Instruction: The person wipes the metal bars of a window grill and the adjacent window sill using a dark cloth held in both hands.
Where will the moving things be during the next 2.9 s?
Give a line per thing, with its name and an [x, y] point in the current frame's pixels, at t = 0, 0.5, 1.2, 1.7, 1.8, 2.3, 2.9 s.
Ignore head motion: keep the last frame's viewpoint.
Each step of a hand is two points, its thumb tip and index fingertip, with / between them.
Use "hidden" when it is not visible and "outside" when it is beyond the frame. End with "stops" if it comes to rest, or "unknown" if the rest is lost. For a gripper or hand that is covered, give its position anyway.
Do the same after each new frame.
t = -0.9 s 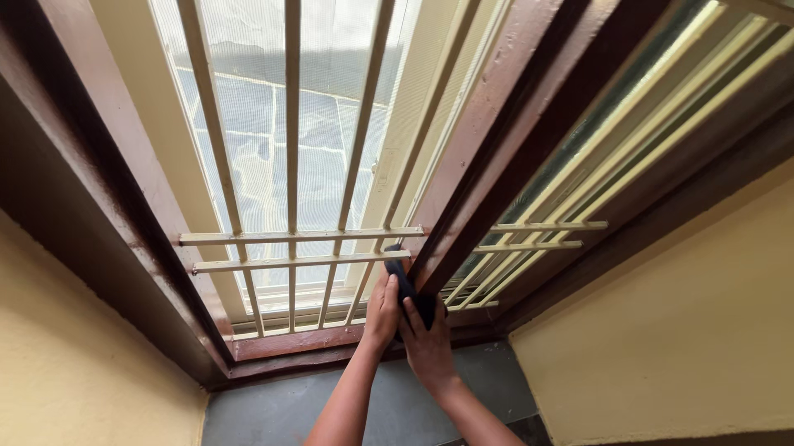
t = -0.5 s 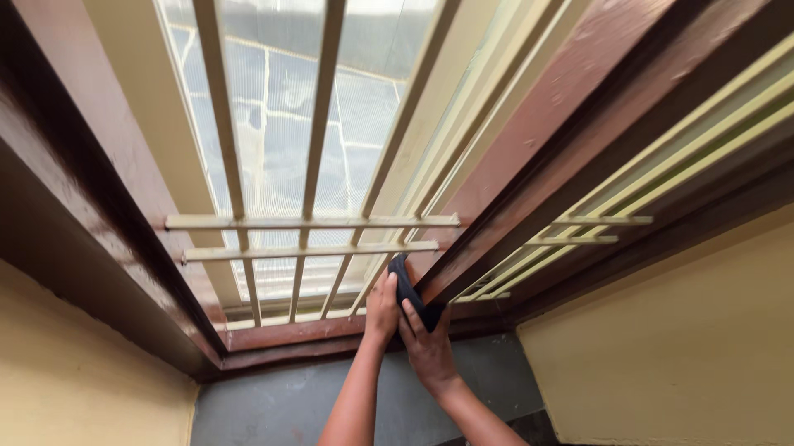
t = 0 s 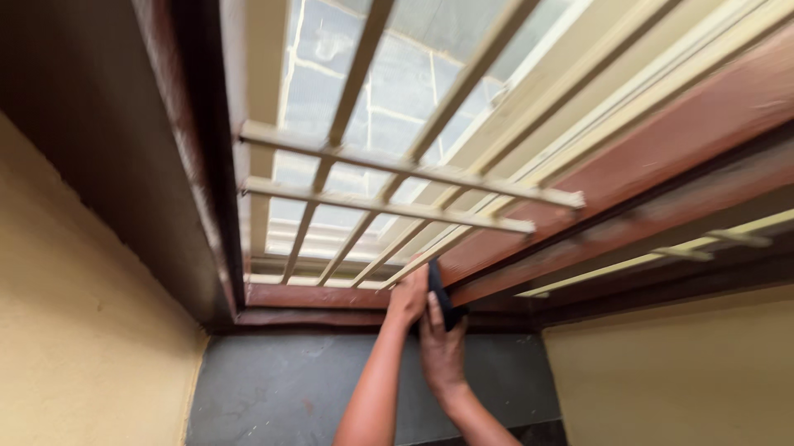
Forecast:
dark cloth: [440, 299] [398, 303] [409, 347] [337, 314] [329, 309] [307, 318] [321, 307]
left hand: [423, 263]/[421, 254] [451, 261]/[457, 256] [414, 349]/[399, 324] [321, 344]/[307, 320] [322, 342]/[306, 316] [299, 341]/[292, 307] [275, 339]/[279, 307]
right hand: [433, 330]/[426, 300] [408, 352]/[429, 316] [422, 408]/[417, 377] [316, 368]/[314, 323] [303, 346]/[302, 308] [283, 303]/[285, 289] [279, 301]/[283, 283]

